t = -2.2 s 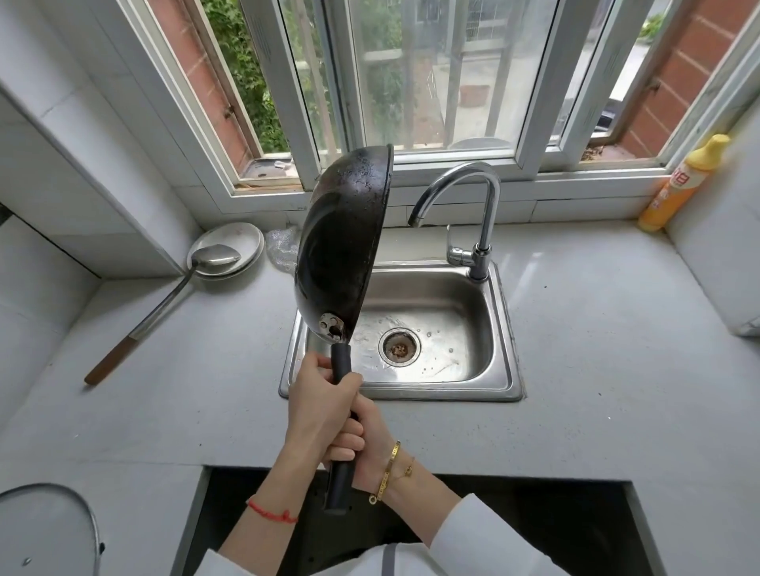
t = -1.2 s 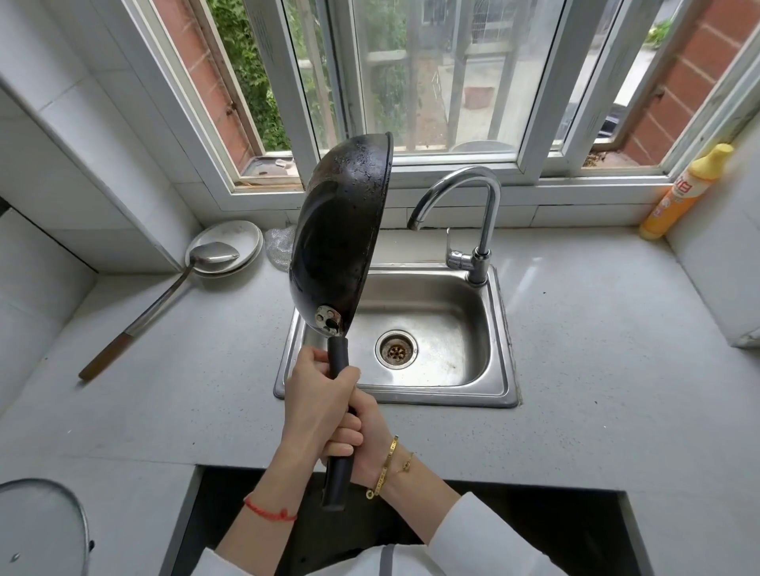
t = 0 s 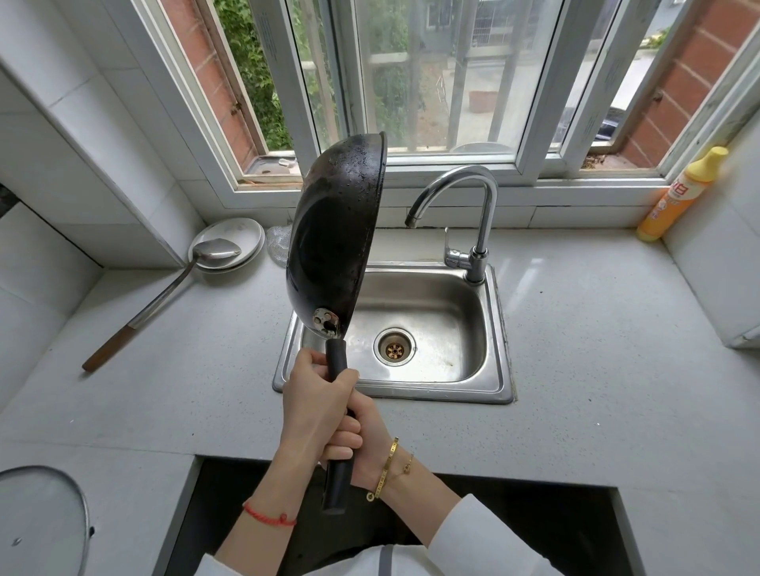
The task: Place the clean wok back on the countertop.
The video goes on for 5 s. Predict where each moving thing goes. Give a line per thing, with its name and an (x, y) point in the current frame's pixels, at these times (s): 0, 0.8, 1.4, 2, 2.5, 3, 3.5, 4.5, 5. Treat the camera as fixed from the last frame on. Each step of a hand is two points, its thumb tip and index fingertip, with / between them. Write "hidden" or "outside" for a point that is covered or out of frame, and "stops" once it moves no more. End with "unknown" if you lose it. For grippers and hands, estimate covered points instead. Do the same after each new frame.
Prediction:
black wok with long handle: (334, 242) (326, 238) (293, 210) (273, 258) (256, 304) (454, 390) outside outside hidden
left hand: (352, 369)/(338, 360) (351, 363)/(335, 355) (350, 351)/(343, 353) (339, 379)/(351, 377) (294, 458)/(317, 454) outside outside outside outside
right hand: (319, 385)/(337, 418) (317, 379)/(338, 413) (318, 377)/(342, 395) (312, 414)/(315, 420) (252, 496)/(261, 499) outside outside outside outside

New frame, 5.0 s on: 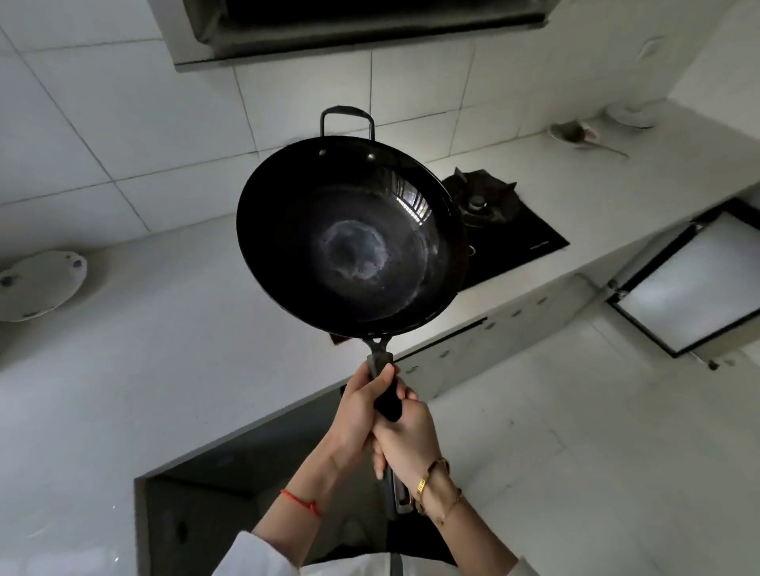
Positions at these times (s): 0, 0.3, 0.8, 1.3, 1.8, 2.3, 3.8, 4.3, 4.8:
black wok with long handle: (353, 243) (442, 242) (626, 233) (740, 213) outside (743, 131) (605, 121) (580, 133) (579, 139)
left hand: (392, 368)/(398, 374) (460, 370)/(463, 373) (627, 357)/(627, 361) (735, 324)/(731, 327) outside (754, 206)/(754, 209) (640, 167)/(637, 169) (613, 177)/(612, 179) (612, 181)/(610, 184)
right hand: (369, 404)/(372, 418) (432, 402)/(434, 419) (593, 378)/(597, 395) (694, 337)/(697, 352) (738, 272)/(743, 277) (735, 222)/(744, 225) (640, 184)/(644, 185) (610, 192)/(612, 197) (606, 198)/(614, 196)

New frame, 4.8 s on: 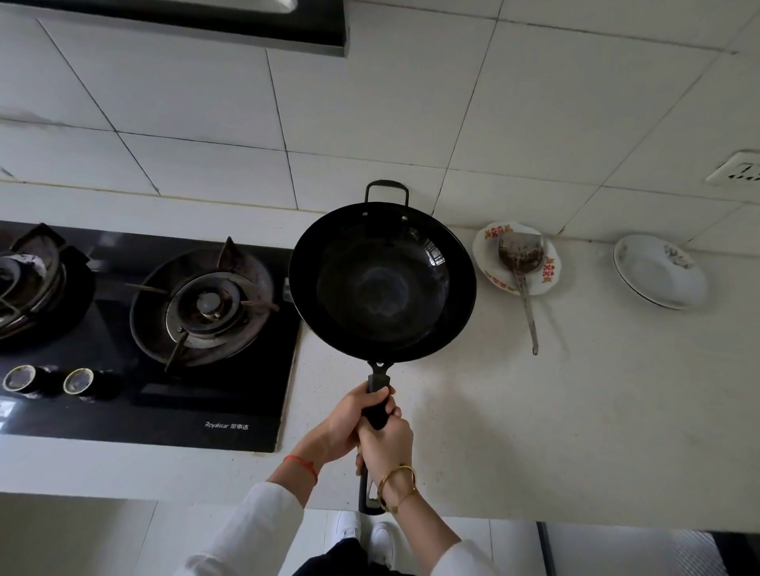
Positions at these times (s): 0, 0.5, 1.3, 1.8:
left hand: (390, 394)/(392, 394) (390, 391)/(397, 396) (373, 405)/(373, 392) (370, 419)/(371, 397)
right hand: (362, 416)/(363, 425) (364, 413)/(366, 423) (371, 430)/(380, 433) (379, 439)/(394, 397)

